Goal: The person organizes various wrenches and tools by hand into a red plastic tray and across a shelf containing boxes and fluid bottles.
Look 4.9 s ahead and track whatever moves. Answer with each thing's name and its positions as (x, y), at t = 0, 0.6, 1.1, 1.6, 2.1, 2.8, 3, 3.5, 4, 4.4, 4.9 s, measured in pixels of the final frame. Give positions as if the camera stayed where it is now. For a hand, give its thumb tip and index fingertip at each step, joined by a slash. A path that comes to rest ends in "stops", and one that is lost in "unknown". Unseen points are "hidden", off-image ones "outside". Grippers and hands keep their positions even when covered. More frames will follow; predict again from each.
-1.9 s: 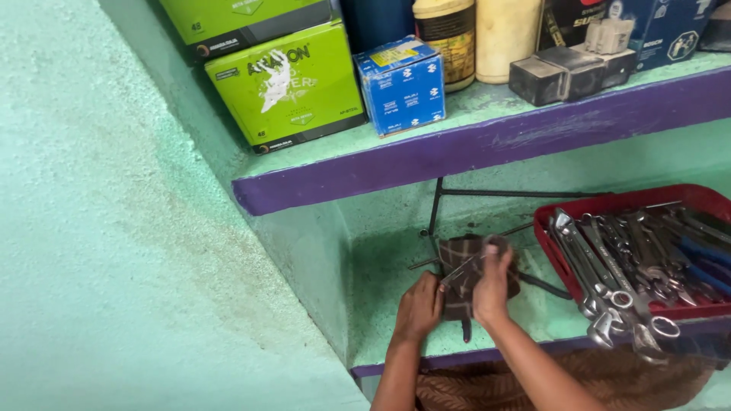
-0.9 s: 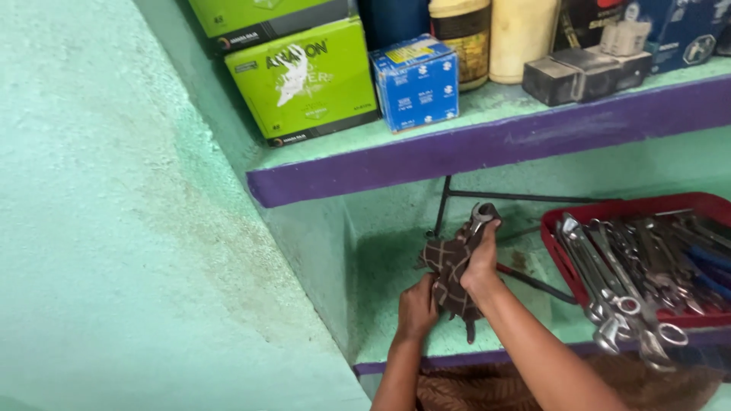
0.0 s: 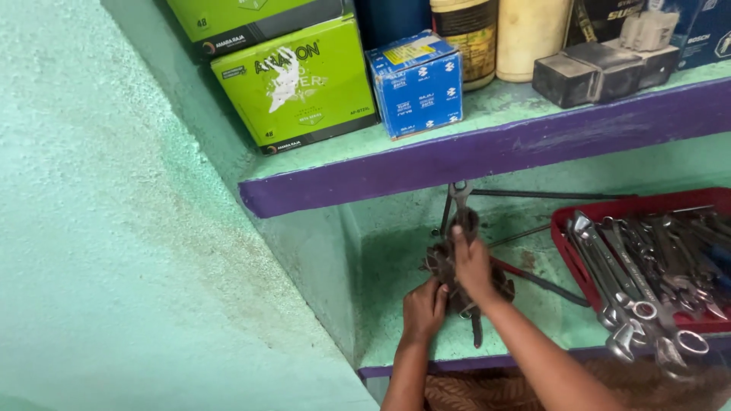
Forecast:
brown checked cloth: (466, 274) (528, 271) (540, 271) (515, 274) (521, 285) (509, 276) stops
silver open-end wrench: (459, 219) (450, 285) (457, 278) (472, 279) (437, 260) (474, 285) (506, 284) (697, 249) (695, 250) (681, 250) (670, 278)
left hand: (445, 286)/(438, 285) (437, 279)/(431, 284) (444, 278)/(425, 289) (459, 291)/(445, 291) (438, 280)/(432, 281) (449, 289)/(441, 282) (450, 286)/(437, 267) (441, 278)/(431, 266) (435, 278)/(432, 270) (434, 278)/(433, 271) (429, 275)/(426, 269)
right hand: (455, 230)/(456, 250) (443, 278)/(478, 295) (480, 245)/(489, 243) (535, 230)/(517, 236) (498, 255)/(514, 255) (495, 289)/(496, 275) (509, 294)/(520, 283) (689, 251)/(698, 255) (689, 255)/(714, 264) (663, 271)/(704, 264) (635, 246)/(663, 238)

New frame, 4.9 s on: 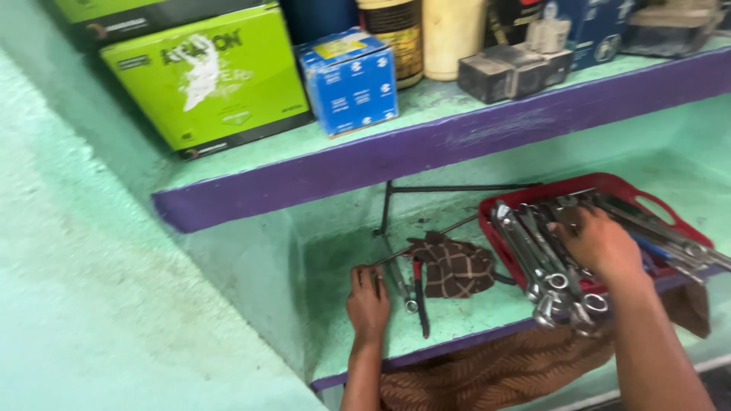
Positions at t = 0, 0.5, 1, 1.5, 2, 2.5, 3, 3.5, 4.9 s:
brown checked cloth: (452, 266) (452, 266) (452, 266) (452, 266) (450, 255) (442, 270) (432, 271) (434, 272) (446, 290)
silver double ring spanner: (395, 271) (395, 271) (374, 284) (347, 290) (376, 289) (392, 293) (408, 281) (416, 274) (403, 240)
left hand: (378, 276)/(375, 271) (370, 279)/(367, 283) (369, 278)/(369, 291) (344, 278)/(354, 281) (387, 285)/(391, 279) (398, 298)/(403, 287) (394, 298)/(403, 288) (400, 299)/(407, 305) (392, 292)/(395, 289)
right hand: (551, 226)/(570, 216) (400, 286)/(401, 277) (385, 292)/(386, 284) (378, 285)/(371, 282) (470, 208)/(468, 203) (408, 229)/(413, 226) (455, 214)/(440, 215) (451, 208)/(440, 213) (396, 263)/(392, 269)

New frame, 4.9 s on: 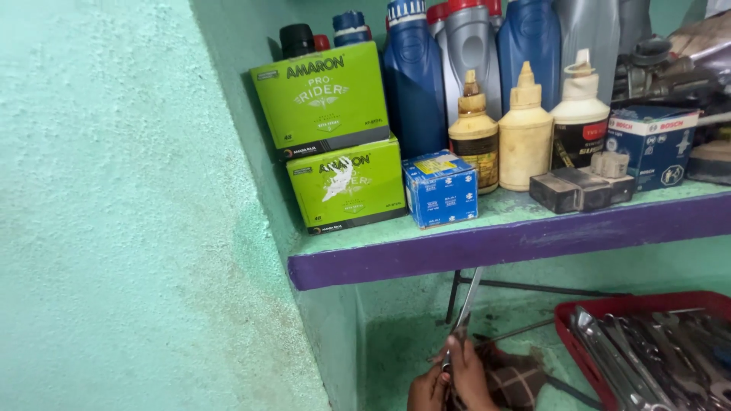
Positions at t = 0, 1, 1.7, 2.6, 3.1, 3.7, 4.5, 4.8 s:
brown checked cloth: (505, 372) (482, 351) (493, 359) (493, 375) (491, 383) (494, 380) (492, 379) (492, 374)
silver double ring spanner: (464, 314) (437, 333) (433, 372) (448, 377) (449, 375) (464, 383) (453, 373) (467, 380)
left hand: (446, 369)/(449, 367) (430, 348)/(434, 353) (407, 345)/(436, 364) (440, 359)/(450, 383) (441, 370)/(449, 389) (463, 380)/(460, 387) (451, 365)/(456, 383) (470, 379)/(465, 376)
right hand: (452, 339)/(448, 344) (485, 354)/(486, 338) (495, 344)/(495, 325) (503, 339)/(500, 345) (500, 339)/(496, 352) (510, 334)/(500, 344) (511, 330)/(500, 353) (523, 331)/(507, 338)

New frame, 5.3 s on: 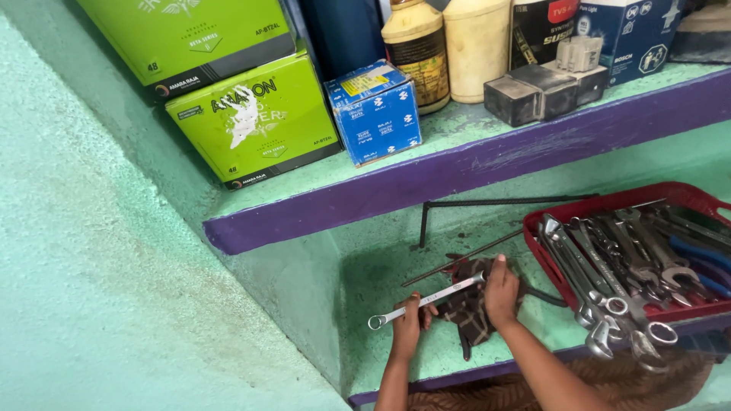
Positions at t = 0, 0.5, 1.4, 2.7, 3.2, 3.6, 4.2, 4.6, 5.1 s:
brown checked cloth: (471, 304) (468, 304) (483, 294) (479, 291) (478, 290) (482, 283) (495, 284) (497, 283) (485, 290)
silver double ring spanner: (427, 300) (411, 298) (515, 240) (597, 260) hidden hidden hidden hidden hidden
red pliers with black handles: (460, 285) (460, 285) (460, 285) (460, 285) (460, 285) (460, 285) (456, 276) (453, 275) (420, 289)
left hand: (414, 293)/(432, 313) (398, 291)/(412, 308) (501, 273)/(501, 278) (510, 281)/(498, 270) (490, 287)/(498, 274) (452, 262)/(459, 251) (460, 299)/(441, 291) (449, 288)/(443, 289) (415, 303)/(420, 306)
right hand: (501, 258)/(489, 279) (478, 264)/(477, 255) (545, 277)/(550, 281) (600, 281)/(611, 273) (576, 271)/(579, 260) (473, 288)/(491, 257) (501, 290)/(519, 266) (494, 287)/(509, 266) (494, 288)/(508, 269)

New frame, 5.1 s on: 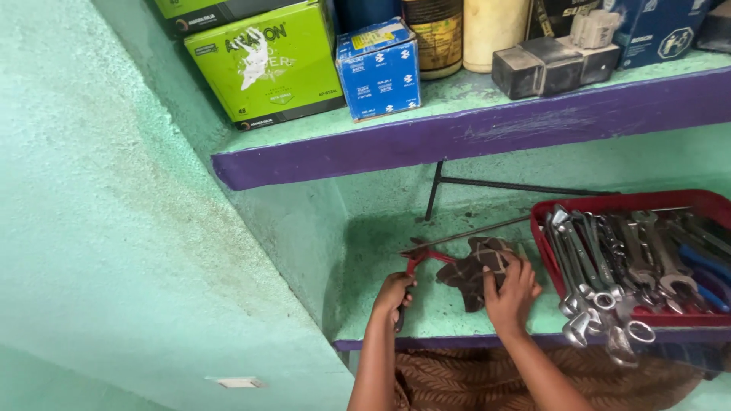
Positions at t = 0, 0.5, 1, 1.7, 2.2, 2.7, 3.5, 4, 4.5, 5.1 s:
brown checked cloth: (477, 272) (477, 274) (480, 272) (472, 278) (497, 271) (498, 264) (472, 239) (469, 241) (495, 263) (453, 259)
red pliers with black handles: (417, 264) (393, 276) (399, 289) (403, 272) (407, 277) (394, 280) (389, 278) (385, 266) (382, 270) (442, 268)
left hand: (410, 276)/(415, 280) (387, 293)/(393, 292) (392, 294)/(395, 305) (399, 280)/(395, 285) (407, 286)/(408, 295) (391, 291)/(393, 296) (387, 293)/(384, 295) (381, 287)/(378, 283) (378, 293)/(385, 285) (441, 294)/(445, 286)
right hand: (486, 271)/(504, 254) (489, 270)/(506, 255) (491, 263)/(504, 249) (488, 280)/(481, 273) (526, 268)/(515, 260) (467, 261)/(465, 256) (426, 244)/(424, 239) (432, 242)/(430, 238) (490, 271)/(497, 264) (466, 255)/(461, 250)

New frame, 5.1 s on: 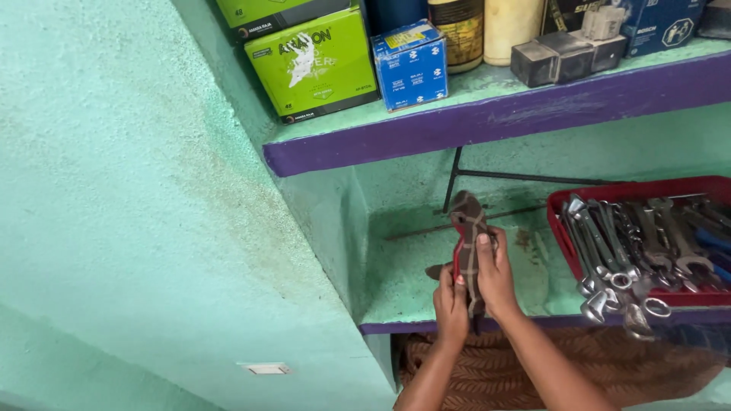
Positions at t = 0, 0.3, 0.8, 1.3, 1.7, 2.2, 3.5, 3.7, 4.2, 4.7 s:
brown checked cloth: (471, 242) (462, 266) (500, 297) (482, 277) (504, 286) (491, 246) (472, 263) (478, 269) (516, 282) (477, 294)
red pliers with black handles: (459, 253) (438, 237) (485, 239) (450, 250) (440, 253) (497, 281) (435, 244) (434, 261) (410, 264) (427, 264)
left hand: (460, 275)/(463, 269) (439, 261)/(443, 252) (475, 262)/(474, 250) (459, 257)/(461, 243) (428, 261)/(453, 250) (492, 284)/(496, 296) (432, 246)/(440, 239) (447, 256)/(428, 247) (401, 259)/(418, 251) (428, 262)/(444, 258)
right hand: (483, 237)/(477, 234) (463, 266)/(464, 261) (515, 262)/(491, 273) (481, 281)/(485, 274) (554, 260)/(542, 250) (534, 232)/(520, 247) (467, 292)/(481, 279) (475, 307)/(485, 289) (527, 278)/(523, 269) (502, 278)/(485, 283)

